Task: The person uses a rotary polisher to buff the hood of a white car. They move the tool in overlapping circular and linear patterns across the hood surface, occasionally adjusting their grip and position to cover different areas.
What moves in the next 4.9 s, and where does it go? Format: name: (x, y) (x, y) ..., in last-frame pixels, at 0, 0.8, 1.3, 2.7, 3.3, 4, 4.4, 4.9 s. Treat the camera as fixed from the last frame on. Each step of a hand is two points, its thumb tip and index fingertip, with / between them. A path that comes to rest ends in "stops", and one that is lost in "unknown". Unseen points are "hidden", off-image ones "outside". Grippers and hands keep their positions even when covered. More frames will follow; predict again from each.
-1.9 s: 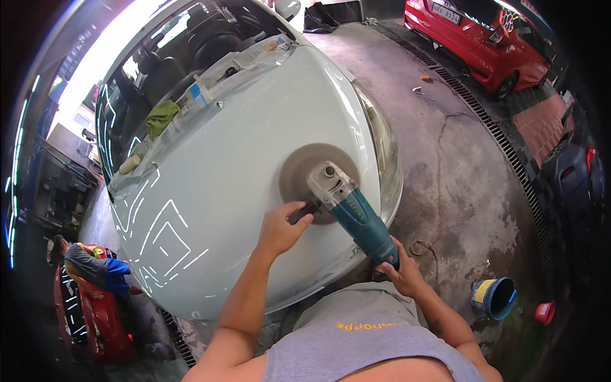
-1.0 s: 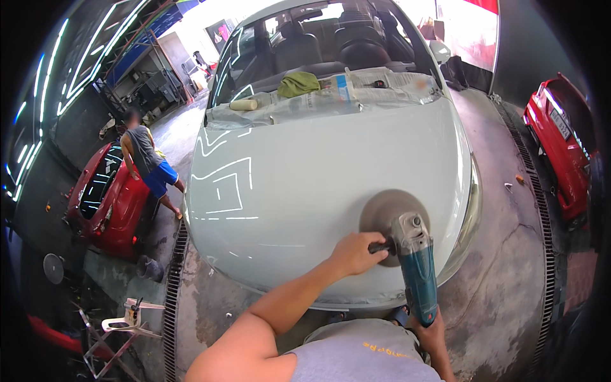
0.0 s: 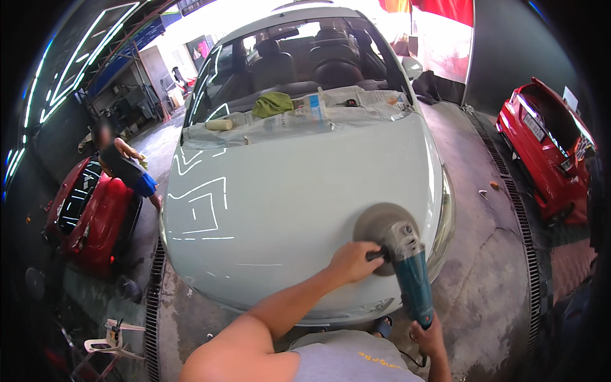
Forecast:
teal rotary polisher with round pad: (409, 262) (367, 265) (328, 272) (430, 217) (417, 261) (325, 272) (376, 264) (417, 218)
left hand: (381, 261)/(377, 249) (342, 275)/(339, 264) (292, 280)/(291, 268) (405, 210)/(401, 199) (391, 263)/(387, 252) (289, 282)/(284, 271) (343, 267)/(339, 254) (386, 210)/(381, 200)
right hand: (412, 323)/(422, 312) (370, 331)/(381, 322) (347, 332)/(360, 321) (443, 276)/(454, 262) (422, 323)/(435, 308) (352, 330)/(370, 303) (388, 326)/(407, 303) (425, 283)/(436, 269)

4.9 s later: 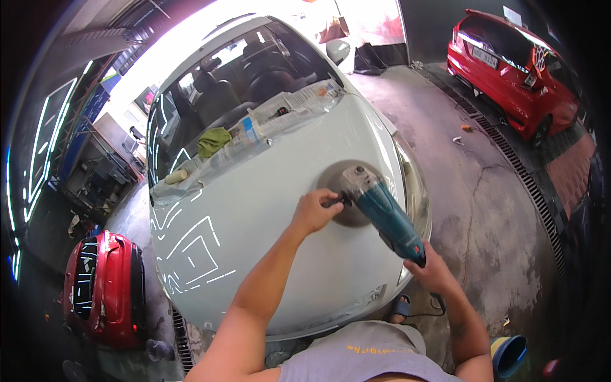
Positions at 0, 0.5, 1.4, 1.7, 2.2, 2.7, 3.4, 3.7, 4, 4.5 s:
teal rotary polisher with round pad: (376, 202) (366, 259) (362, 240) (383, 191) (356, 224) (287, 274) (379, 208) (371, 219) (367, 222) (357, 232)
left hand: (341, 207)/(334, 197) (333, 268)/(326, 255) (328, 250)/(322, 237) (349, 192)/(343, 183) (321, 232)/(315, 221) (257, 290)/(252, 282) outside outside outside outside
right hand: (406, 264)/(417, 244) (392, 316)/(405, 294) (396, 298)/(407, 277) (417, 241)/(423, 231) (390, 285)/(400, 266) (333, 322)/(341, 294) (390, 277)/(398, 264) (380, 293)/(389, 279) (373, 294)/(382, 285) (368, 305)/(379, 293)

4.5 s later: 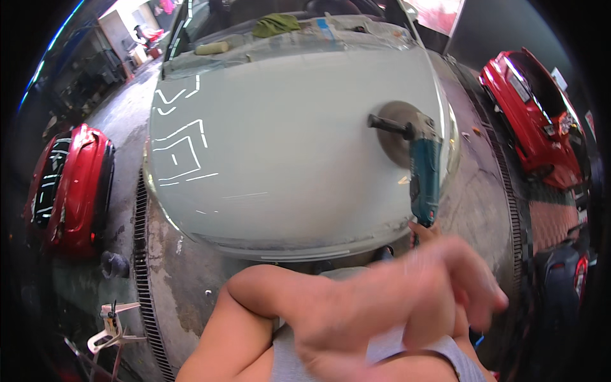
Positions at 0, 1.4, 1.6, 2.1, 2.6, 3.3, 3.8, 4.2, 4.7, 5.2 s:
teal rotary polisher with round pad: (422, 155) (327, 185) (304, 207) (434, 199) (392, 231) (354, 225) (411, 232) (313, 246) (395, 234) (369, 242)
left hand: outside/(432, 356) (284, 202)/(268, 203) (268, 233)/(254, 236) (417, 207)/(400, 200) (372, 234)/(353, 233) (330, 235)/(320, 230) (400, 229)/(394, 217) (295, 262)/(288, 246) (397, 244)/(395, 228) (361, 256)/(359, 237)
right hand: (413, 228)/(422, 219) (373, 247)/(374, 216) (366, 257)/(362, 224) (444, 249)/(445, 236) (398, 280)/(404, 267) (366, 281)/(378, 261) (399, 288)/(406, 276) (336, 290)/(345, 274) (358, 275)/(364, 269) (346, 284)/(354, 274)

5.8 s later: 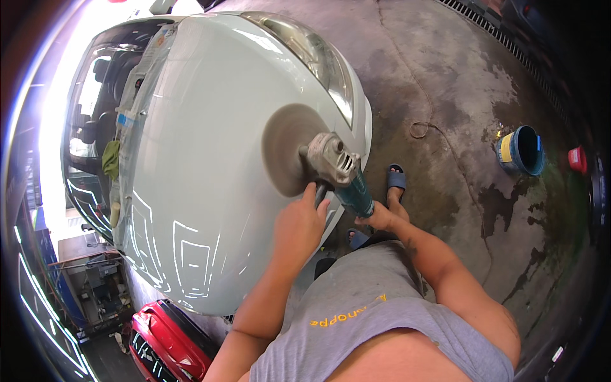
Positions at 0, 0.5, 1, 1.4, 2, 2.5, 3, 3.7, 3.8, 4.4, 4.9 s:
teal rotary polisher with round pad: (336, 170) (348, 115) (358, 132) (343, 92) (298, 36) (340, 83) (323, 65) (324, 62) (313, 54) (317, 49) (361, 111)
left hand: (328, 203)/(311, 188) (337, 129)/(321, 121) (351, 156)/(335, 139) (323, 106)/(314, 95) (259, 43)/(257, 41) (325, 99)/(314, 88) (304, 72)/(295, 64) (314, 70)/(301, 65) (304, 63)/(292, 57) (298, 65)/(286, 60) (355, 137)/(344, 120)
right hand: (357, 224)/(356, 215) (391, 177)/(388, 167) (407, 185)/(404, 175) (403, 152)/(404, 147) (360, 81)/(353, 61) (403, 127)/(400, 108) (385, 119)/(382, 103) (394, 89)/(384, 73) (384, 82)/(375, 66) (394, 78)/(383, 63) (416, 157)/(410, 134)

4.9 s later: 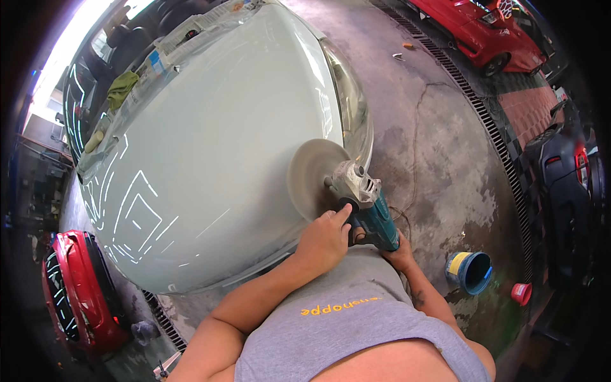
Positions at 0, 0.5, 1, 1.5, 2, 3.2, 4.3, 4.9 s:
teal rotary polisher with round pad: (361, 197) (355, 95) (361, 108) (355, 200) (280, 234) (354, 119) (291, 241) (314, 234)
left hand: (348, 226)/(347, 206) (342, 85)/(340, 80) (346, 109)/(343, 98) (342, 226)/(343, 205) (254, 271)/(251, 248) (323, 129)/(321, 109) (261, 279)/(262, 259) (290, 275)/(284, 253)
right hand: (380, 248)/(386, 228) (381, 161)/(381, 144) (396, 165)/(392, 148) (364, 253)/(371, 234) (316, 274)/(322, 254) (384, 188)/(385, 178) (297, 281)/(305, 268) (335, 275)/(340, 261)

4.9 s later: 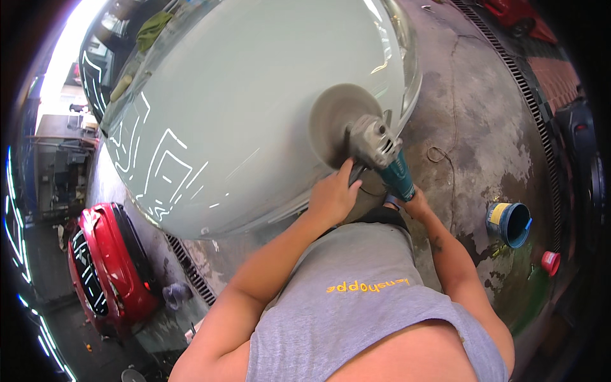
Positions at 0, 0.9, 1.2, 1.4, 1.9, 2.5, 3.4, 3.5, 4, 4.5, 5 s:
teal rotary polisher with round pad: (376, 149) (325, 162) (408, 117) (409, 110) (342, 137) (351, 135) (410, 97) (405, 108) (335, 142) (395, 87) (400, 54)
left hand: (358, 186)/(349, 162) (283, 196)/(279, 180) (372, 123)/(372, 104) (380, 113)/(375, 97) (302, 159)/(297, 137) (308, 154)/(307, 132) (380, 99)/(379, 84) (376, 109)/(375, 93) (299, 168)/(295, 145) (359, 91)/(357, 73) (366, 52)/(362, 42)
right hand: (394, 201)/(398, 186) (374, 213)/(369, 211) (437, 178)/(421, 189) (440, 171)/(425, 183) (385, 202)/(375, 207) (389, 203)/(378, 208) (438, 169)/(427, 181) (431, 179)/(417, 191) (373, 212)/(373, 216) (431, 163)/(427, 165) (447, 122)/(442, 133)

